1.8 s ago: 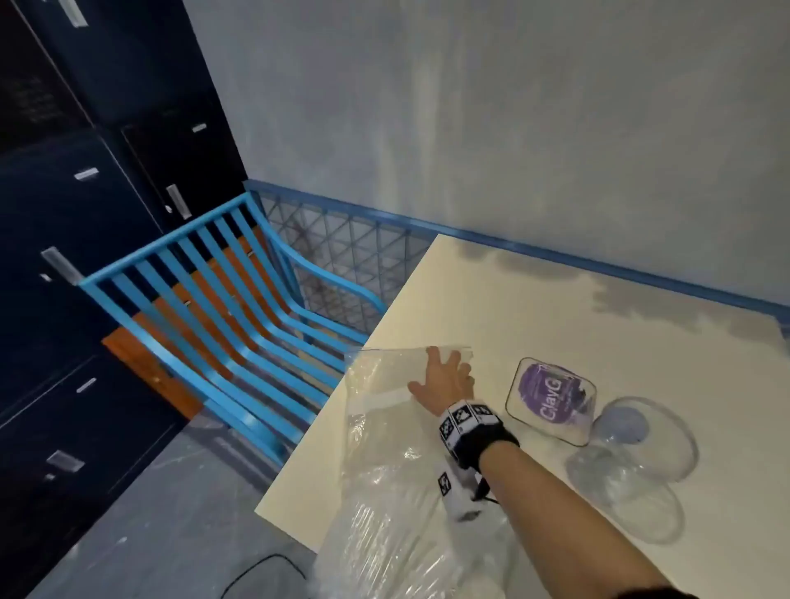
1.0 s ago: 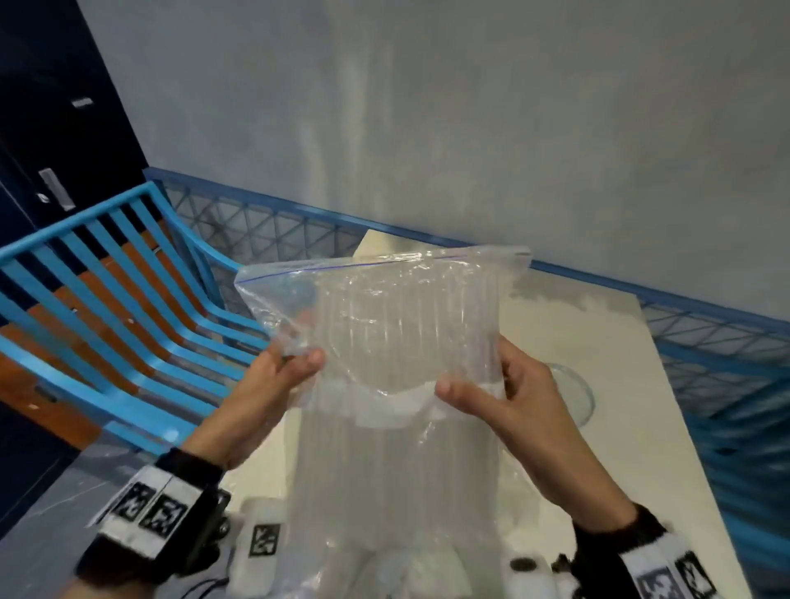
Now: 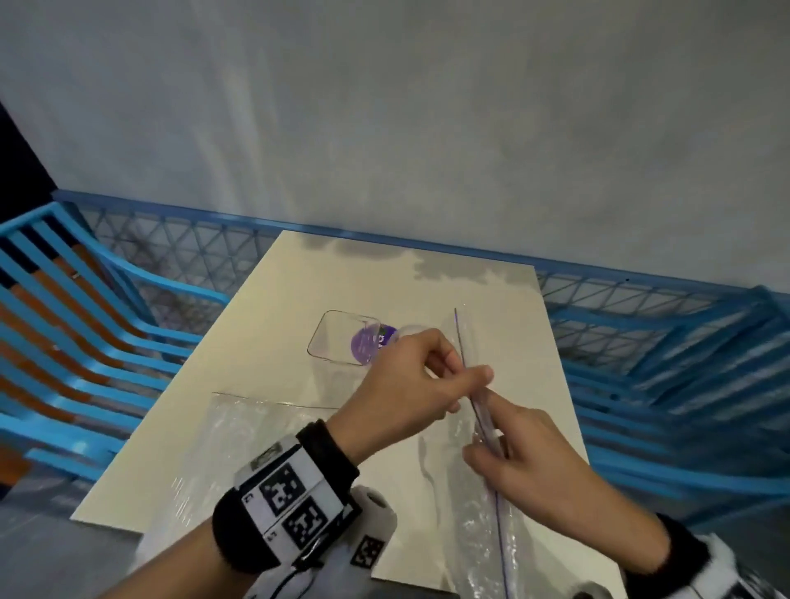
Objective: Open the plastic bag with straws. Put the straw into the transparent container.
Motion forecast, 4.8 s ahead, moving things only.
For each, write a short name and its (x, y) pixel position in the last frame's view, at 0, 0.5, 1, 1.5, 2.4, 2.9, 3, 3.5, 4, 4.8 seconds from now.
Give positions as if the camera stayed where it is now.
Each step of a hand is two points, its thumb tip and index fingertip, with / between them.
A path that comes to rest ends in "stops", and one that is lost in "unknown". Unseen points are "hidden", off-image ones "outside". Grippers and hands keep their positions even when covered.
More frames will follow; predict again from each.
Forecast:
clear zip bag of straws: (475, 482) (576, 515) (558, 501) (569, 504) (576, 506) (562, 478) (562, 471) (547, 440) (556, 423) (535, 422)
left hand: (488, 366)/(461, 376) (575, 419)/(563, 414) (561, 401)/(566, 402) (557, 400)/(564, 398) (564, 393)/(564, 392) (505, 391)/(546, 370) (488, 395)/(530, 376) (494, 449)/(543, 383) (522, 446)/(532, 357) (496, 422)/(502, 364)
right hand: (467, 443)/(441, 411) (568, 401)/(561, 415) (595, 410)/(599, 421) (581, 398)/(587, 415) (560, 405)/(550, 407) (564, 427)/(560, 403) (588, 425)/(586, 421) (612, 449)/(588, 419) (638, 422)/(613, 415) (599, 413)/(579, 420)

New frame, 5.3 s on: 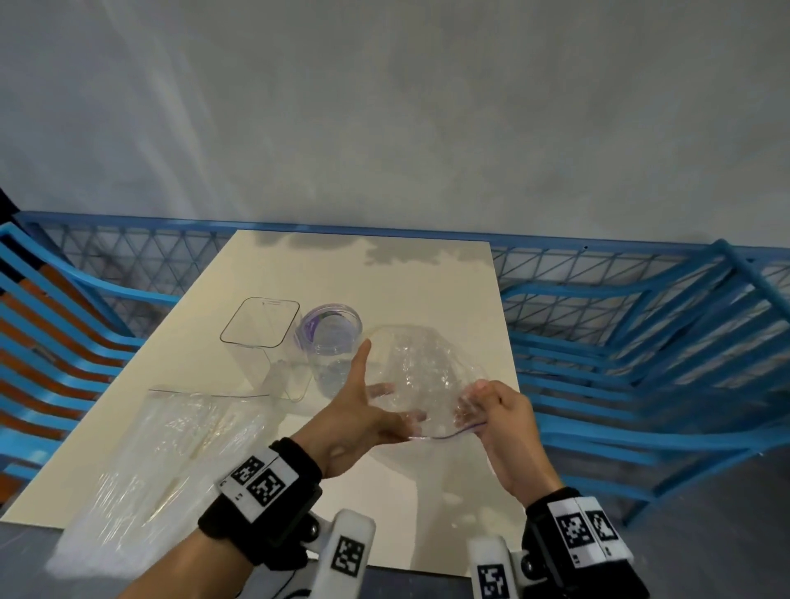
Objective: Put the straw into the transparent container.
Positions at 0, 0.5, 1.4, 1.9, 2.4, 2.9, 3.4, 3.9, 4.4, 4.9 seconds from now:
clear zip bag of straws: (422, 383) (411, 447) (397, 441) (323, 409) (293, 394) (293, 384) (294, 391) (301, 387) (305, 390) (302, 398)
bunch of clear straws: hidden hidden hidden hidden hidden (299, 327) (299, 345) (305, 326) (268, 187) (247, 266)
left hand: (411, 431)/(376, 335) (403, 428)/(396, 349) (395, 504)/(389, 392) (327, 449)/(307, 405) (290, 434)/(273, 398) (274, 426)/(265, 390) (282, 422)/(273, 388) (278, 417)/(272, 385) (275, 419)/(267, 384) (270, 420)/(265, 390)
right hand: (477, 385)/(461, 395) (468, 439)/(433, 424) (431, 434)/(416, 428) (405, 418)/(373, 375) (286, 381)/(296, 366) (276, 316)/(278, 319) (280, 355)/(286, 357) (273, 325)/(276, 322) (243, 119)/(262, 123) (220, 211)/(235, 208)

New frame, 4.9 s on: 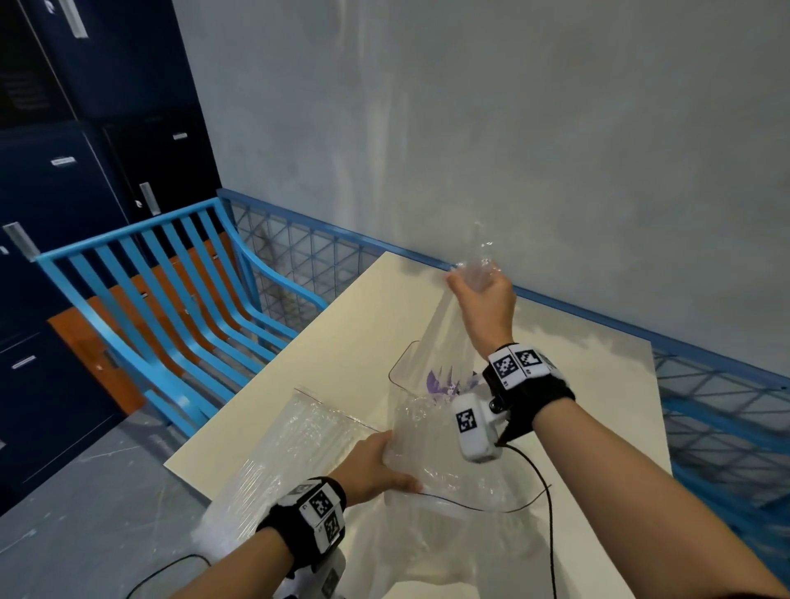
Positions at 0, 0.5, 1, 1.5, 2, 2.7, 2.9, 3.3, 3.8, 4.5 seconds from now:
clear zip bag of straws: (454, 472) (454, 469) (453, 472) (452, 468) (451, 465) (467, 487) (464, 486) (460, 482) (444, 471) (442, 464)
bunch of clear straws: (454, 327) (476, 315) (451, 322) (448, 342) (434, 374) (434, 374) (434, 374) (434, 374) hidden hidden
bunch of clear straws: hidden hidden hidden hidden hidden (476, 479) (506, 461) (545, 343) (446, 358) hidden
left hand: (422, 486)/(414, 444) (421, 485)/(415, 442) (422, 485)/(416, 442) (421, 487)/(414, 445) (418, 481)/(415, 446) (441, 517)/(428, 466) (439, 518)/(426, 473) (424, 507)/(415, 475) (409, 493)/(406, 465) (407, 489)/(404, 460)
right hand: (449, 269)/(460, 267) (479, 261)/(491, 260) (447, 261)/(464, 262) (442, 296)/(461, 293) (478, 398)/(485, 407) (451, 502)/(458, 476) (484, 458)/(493, 473) (553, 283)/(555, 285) (428, 318)/(447, 318) (507, 291)/(514, 278)

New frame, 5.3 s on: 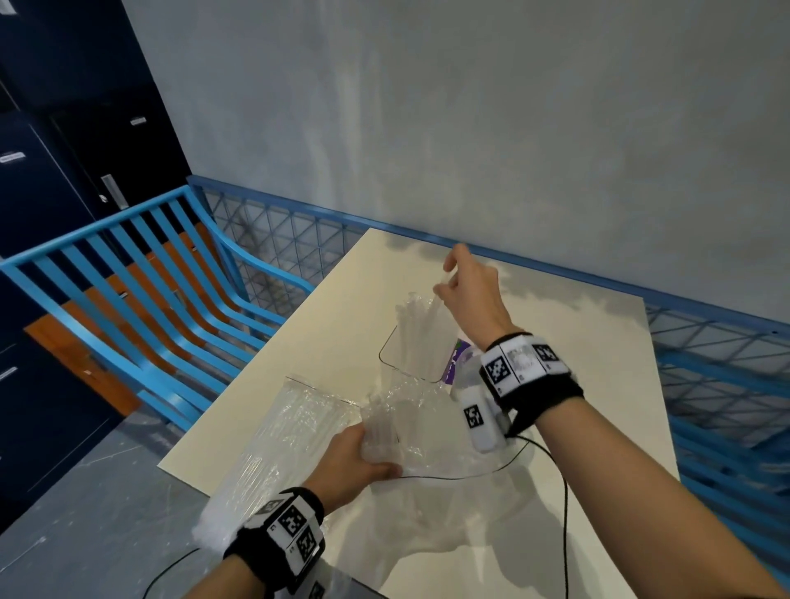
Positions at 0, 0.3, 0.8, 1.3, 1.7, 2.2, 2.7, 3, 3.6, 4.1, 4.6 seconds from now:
clear zip bag of straws: (438, 442) (434, 440) (447, 451) (459, 461) (452, 452) (441, 457) (435, 454) (433, 449) (433, 447) (439, 450) (445, 480)
bunch of clear straws: hidden hidden (438, 437) (486, 406) (520, 269) (422, 336) hidden hidden hidden hidden hidden
left hand: (402, 466)/(397, 438) (403, 462)/(398, 435) (420, 477)/(424, 459) (413, 479)/(416, 452) (404, 477)/(406, 449) (398, 481)/(399, 453) (399, 478)/(399, 450) (397, 474)/(396, 445) (399, 473)/(400, 443) (402, 478)/(402, 457) (432, 496)/(432, 493)
right hand: (441, 284)/(445, 274) (449, 304)/(455, 299) (415, 458)/(432, 438) (468, 400)/(470, 393) (532, 202)/(537, 198) (406, 280)/(437, 237) (393, 329)/(377, 325) (451, 296)/(447, 295) (432, 338)/(430, 318) (474, 460)/(488, 402) (418, 498)/(427, 435)

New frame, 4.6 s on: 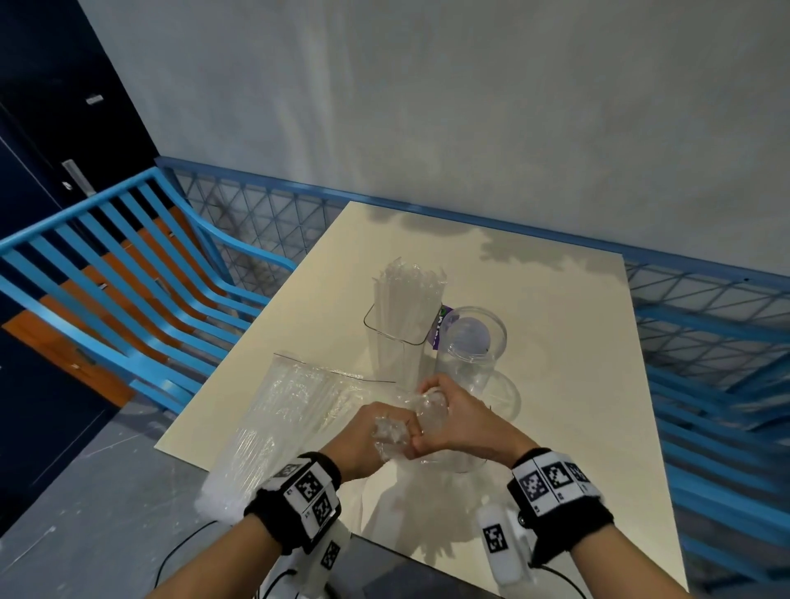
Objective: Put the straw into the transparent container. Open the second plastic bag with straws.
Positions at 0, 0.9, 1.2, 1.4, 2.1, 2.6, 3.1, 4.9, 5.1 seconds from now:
clear zip bag of straws: (432, 435) (442, 403) (423, 409) (421, 408) (425, 398) (462, 412) (423, 377) (333, 299) (333, 299)
bunch of clear straws: (432, 408) (463, 212) (414, 270) (392, 269) hidden hidden hidden hidden hidden
bunch of clear straws: hidden hidden hidden hidden hidden (437, 383) (557, 253) hidden hidden
left hand: (420, 450)/(420, 448) (404, 428)/(399, 412) (403, 429)/(397, 413) (402, 429)/(395, 414) (403, 424)/(396, 408) (415, 438)/(421, 395) (367, 358)/(351, 374) unknown
right hand: (406, 453)/(413, 396) (475, 137)/(478, 152) (387, 237)/(409, 227) (366, 226)/(386, 172) (420, 246)/(406, 233) (402, 394)/(406, 388) (597, 178)/(583, 203) unknown

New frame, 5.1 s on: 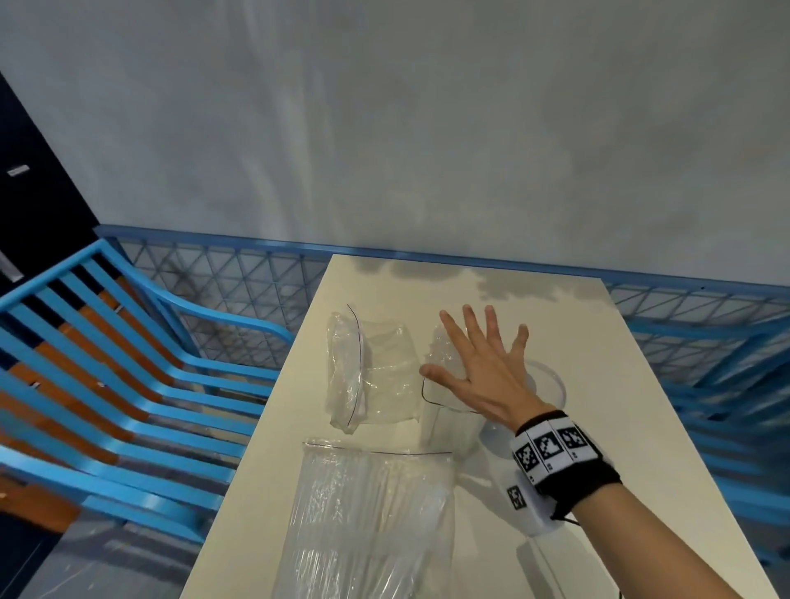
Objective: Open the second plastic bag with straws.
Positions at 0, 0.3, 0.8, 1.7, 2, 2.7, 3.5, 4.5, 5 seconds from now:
clear zip bag of straws: (368, 525) (368, 525) (368, 525) hidden hidden (724, 572) outside (756, 592) outside

